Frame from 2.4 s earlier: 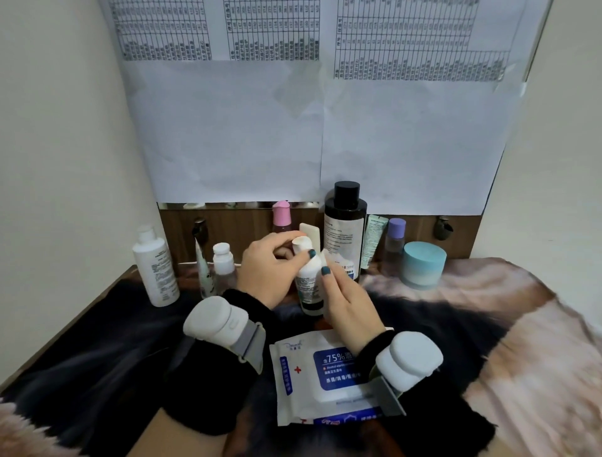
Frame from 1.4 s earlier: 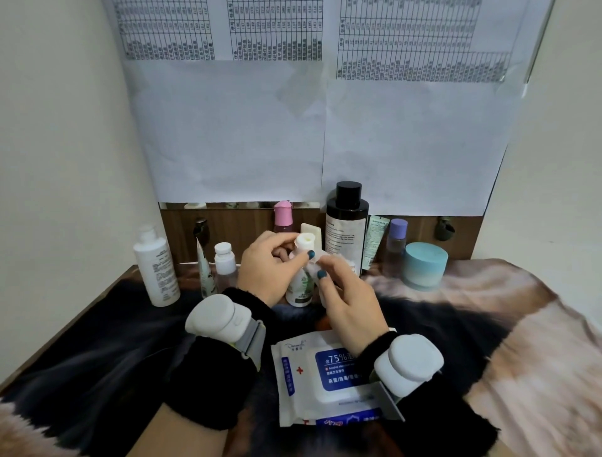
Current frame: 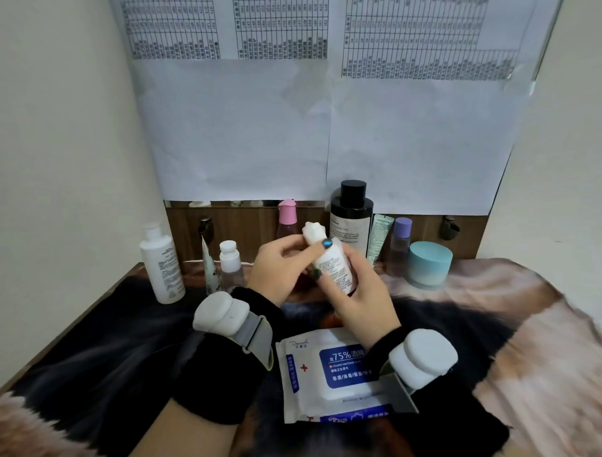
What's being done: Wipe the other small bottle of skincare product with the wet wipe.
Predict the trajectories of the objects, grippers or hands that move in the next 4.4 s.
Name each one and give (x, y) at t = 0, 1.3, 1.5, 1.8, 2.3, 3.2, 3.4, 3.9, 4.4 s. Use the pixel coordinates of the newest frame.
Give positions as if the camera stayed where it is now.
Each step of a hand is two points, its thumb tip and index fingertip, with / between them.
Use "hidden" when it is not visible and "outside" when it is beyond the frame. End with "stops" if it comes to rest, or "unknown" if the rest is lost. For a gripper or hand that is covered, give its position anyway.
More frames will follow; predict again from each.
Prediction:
small white bottle: (330, 261) (324, 281) (324, 278) (328, 273) (332, 268) (319, 259) (316, 252) (267, 249) (264, 263)
white wet wipe: hidden (332, 236) (330, 242) (339, 243) (340, 263) (326, 294) (329, 285) (345, 272) (346, 283)
left hand: (325, 241)/(325, 239) (331, 247)/(333, 240) (334, 259)/(335, 260) (323, 249)/(316, 227) (320, 260)/(324, 237) (297, 231)/(295, 216) (294, 225)/(287, 210) (273, 227)/(265, 208) (264, 238)/(257, 225)
right hand: (317, 275)/(325, 245) (340, 252)/(327, 228) (339, 256)/(321, 242) (340, 256)/(324, 241) (331, 270)/(330, 260) (317, 273)/(323, 276) (333, 265)/(326, 271) (354, 265)/(346, 260) (354, 265)/(344, 261)

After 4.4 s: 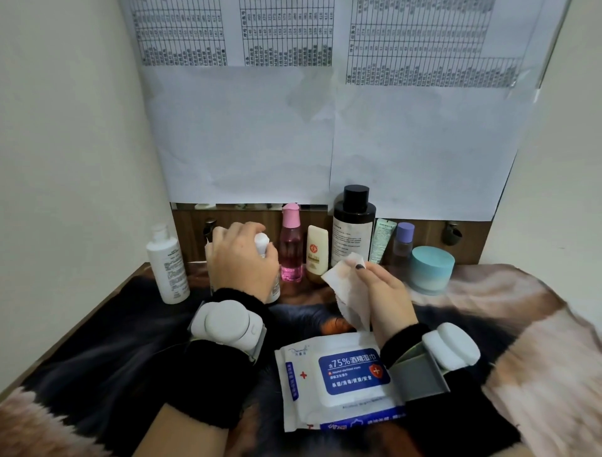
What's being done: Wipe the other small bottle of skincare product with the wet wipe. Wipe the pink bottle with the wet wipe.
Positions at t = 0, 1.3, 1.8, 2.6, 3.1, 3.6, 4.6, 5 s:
small white bottle: (267, 266) hidden (258, 256) stops
white wet wipe: (348, 286) (352, 282) (344, 269) (350, 234) (347, 246) (342, 245) (336, 252) (337, 254)
pink bottle: (292, 243) (297, 250) (326, 272) (329, 277) (329, 275) (329, 277) (327, 275) (323, 274)
left hand: (267, 242)/(260, 228) (299, 216)/(298, 208) (331, 239)/(328, 219) (336, 251)/(333, 217) (341, 246)/(326, 219) (333, 246)/(326, 217) (331, 242)/(324, 224) (325, 247)/(321, 221)
right hand: (356, 269)/(346, 265) (363, 270)/(353, 262) (347, 254)/(337, 233) (344, 258)/(335, 229) (348, 254)/(343, 226) (338, 257)/(342, 227) (342, 258)/(332, 230) (344, 254)/(332, 230)

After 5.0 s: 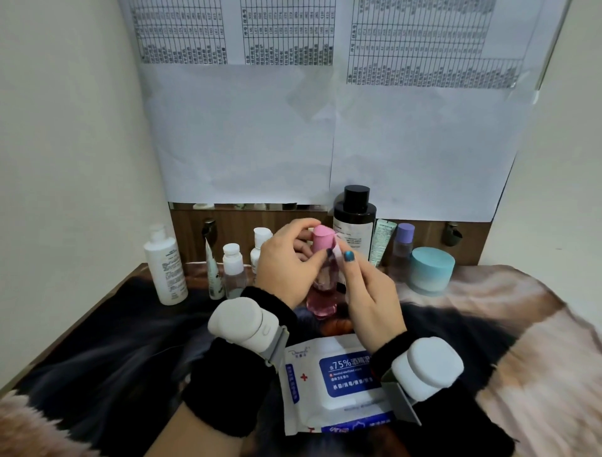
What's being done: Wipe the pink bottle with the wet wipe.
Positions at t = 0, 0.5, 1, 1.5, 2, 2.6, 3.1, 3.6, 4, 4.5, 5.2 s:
white wet wipe: (338, 254) (334, 267) (333, 284) (341, 280) (327, 308) (349, 271) (333, 302) (323, 298) (315, 295) (338, 310) (336, 240)
pink bottle: (324, 274) (322, 275) (317, 273) (325, 268) (323, 264) (336, 262) (314, 284) (328, 256) (337, 281) (325, 256) (320, 263)
left hand: (326, 247)/(322, 221) (327, 248)/(316, 227) (323, 245)/(315, 226) (328, 241)/(326, 217) (298, 224)/(305, 213) (330, 237)/(317, 230) (313, 228)/(327, 222) (313, 230)/(313, 223) (329, 240)/(335, 234) (322, 229)/(318, 210) (313, 226)/(307, 220)
right hand: (345, 254)/(333, 230) (340, 258)/(333, 232) (334, 264)/(323, 244) (348, 252)/(328, 238) (333, 262)/(319, 275) (330, 277)/(333, 241) (319, 270)/(298, 268) (319, 284)/(327, 246) (344, 253)/(318, 269) (342, 282)/(329, 285) (332, 262)/(319, 235)

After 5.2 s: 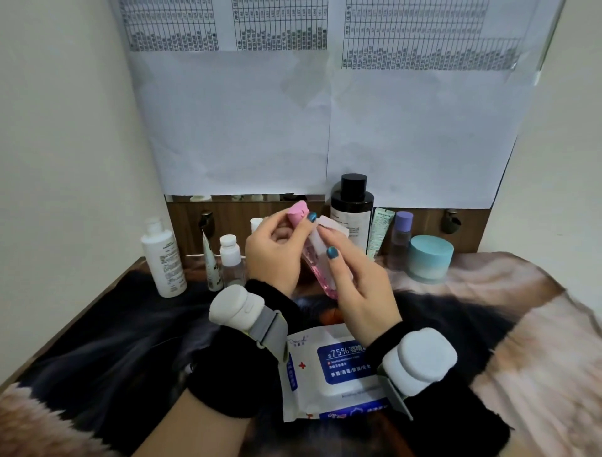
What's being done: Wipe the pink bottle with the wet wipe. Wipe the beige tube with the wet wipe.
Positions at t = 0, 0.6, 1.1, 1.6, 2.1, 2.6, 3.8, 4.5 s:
white wet wipe: (332, 229) (320, 302) (340, 298) (355, 275) (360, 273) (370, 266) (354, 245) (354, 269)
pink bottle: (316, 252) (316, 250) (327, 246) (289, 259) (287, 260) (288, 250) stops
beige tube: hidden hidden hidden (315, 244) (315, 244) hidden (341, 246) (339, 255)
left hand: (309, 215)/(303, 210) (288, 205)/(297, 199) (321, 221)/(317, 217) (298, 227)/(282, 236) (300, 230)/(281, 202) (334, 214)/(332, 213) (348, 241)/(343, 233) (352, 251)/(338, 236)
right hand: (329, 250)/(315, 224) (327, 247)/(303, 261) (343, 249)/(325, 267) (357, 255)/(348, 259) (370, 254)/(361, 255) (377, 249)/(369, 242) (354, 243)/(338, 251) (356, 244)/(333, 255)

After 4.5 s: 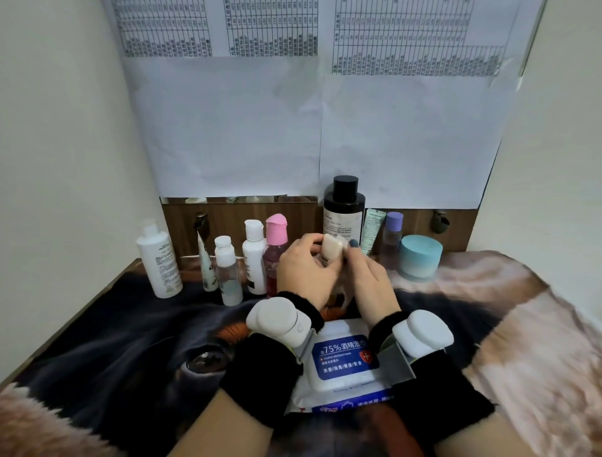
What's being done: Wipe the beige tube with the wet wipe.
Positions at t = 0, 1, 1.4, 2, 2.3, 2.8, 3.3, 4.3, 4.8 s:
white wet wipe: (345, 269) (348, 275) (356, 262) (356, 253) (346, 248) (350, 263) (347, 287) (349, 278) (360, 268)
beige tube: (331, 254) (339, 253) (346, 262) (341, 283) (336, 265) (342, 252) (346, 235) (337, 235) (321, 244)
left hand: (344, 251)/(330, 236) (338, 242)/(335, 223) (336, 244)/(339, 226) (351, 273)/(347, 261) (340, 263)/(338, 247) (343, 243)/(335, 223) (343, 226)/(330, 199) (340, 234)/(329, 207) (321, 246)/(320, 216)
right hand: (347, 244)/(325, 255) (354, 249)/(336, 261) (350, 247)/(348, 235) (357, 261)/(348, 239) (350, 245)/(335, 239) (359, 244)/(336, 248) (354, 251)/(340, 257) (346, 258)/(334, 256) (372, 251)/(362, 245)

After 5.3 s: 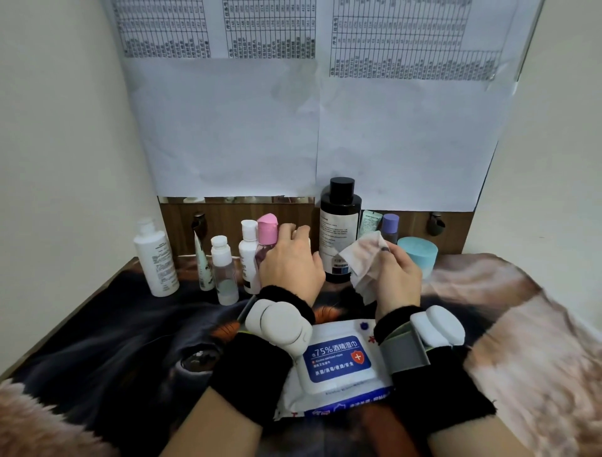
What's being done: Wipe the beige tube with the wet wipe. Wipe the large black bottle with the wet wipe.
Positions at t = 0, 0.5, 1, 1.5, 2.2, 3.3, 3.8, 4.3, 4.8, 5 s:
white wet wipe: (365, 263) (378, 260) (382, 229) (356, 238) (365, 234) (359, 221) (359, 219) (356, 210) (377, 226) (375, 215)
large black bottle: (340, 229) (351, 229) (367, 227) (353, 246) (351, 253) (349, 250) (348, 256) (345, 244) (342, 244) (358, 247)
left hand: (315, 246)/(306, 222) (345, 189)/(330, 174) (361, 191)/(349, 171) (352, 220)/(339, 191) (344, 214)/(338, 193) (353, 219)/(350, 194) (359, 243)/(354, 195) (374, 245)/(349, 188) (376, 250)/(349, 195) (383, 252)/(358, 198)
right hand: (380, 253)/(370, 242) (402, 250)/(393, 240) (388, 224)/(388, 199) (370, 235)/(361, 215) (367, 232)/(363, 219) (372, 224)/(371, 192) (358, 220)/(352, 197) (354, 202)/(358, 193) (388, 196)/(387, 193) (389, 189)/(381, 170)

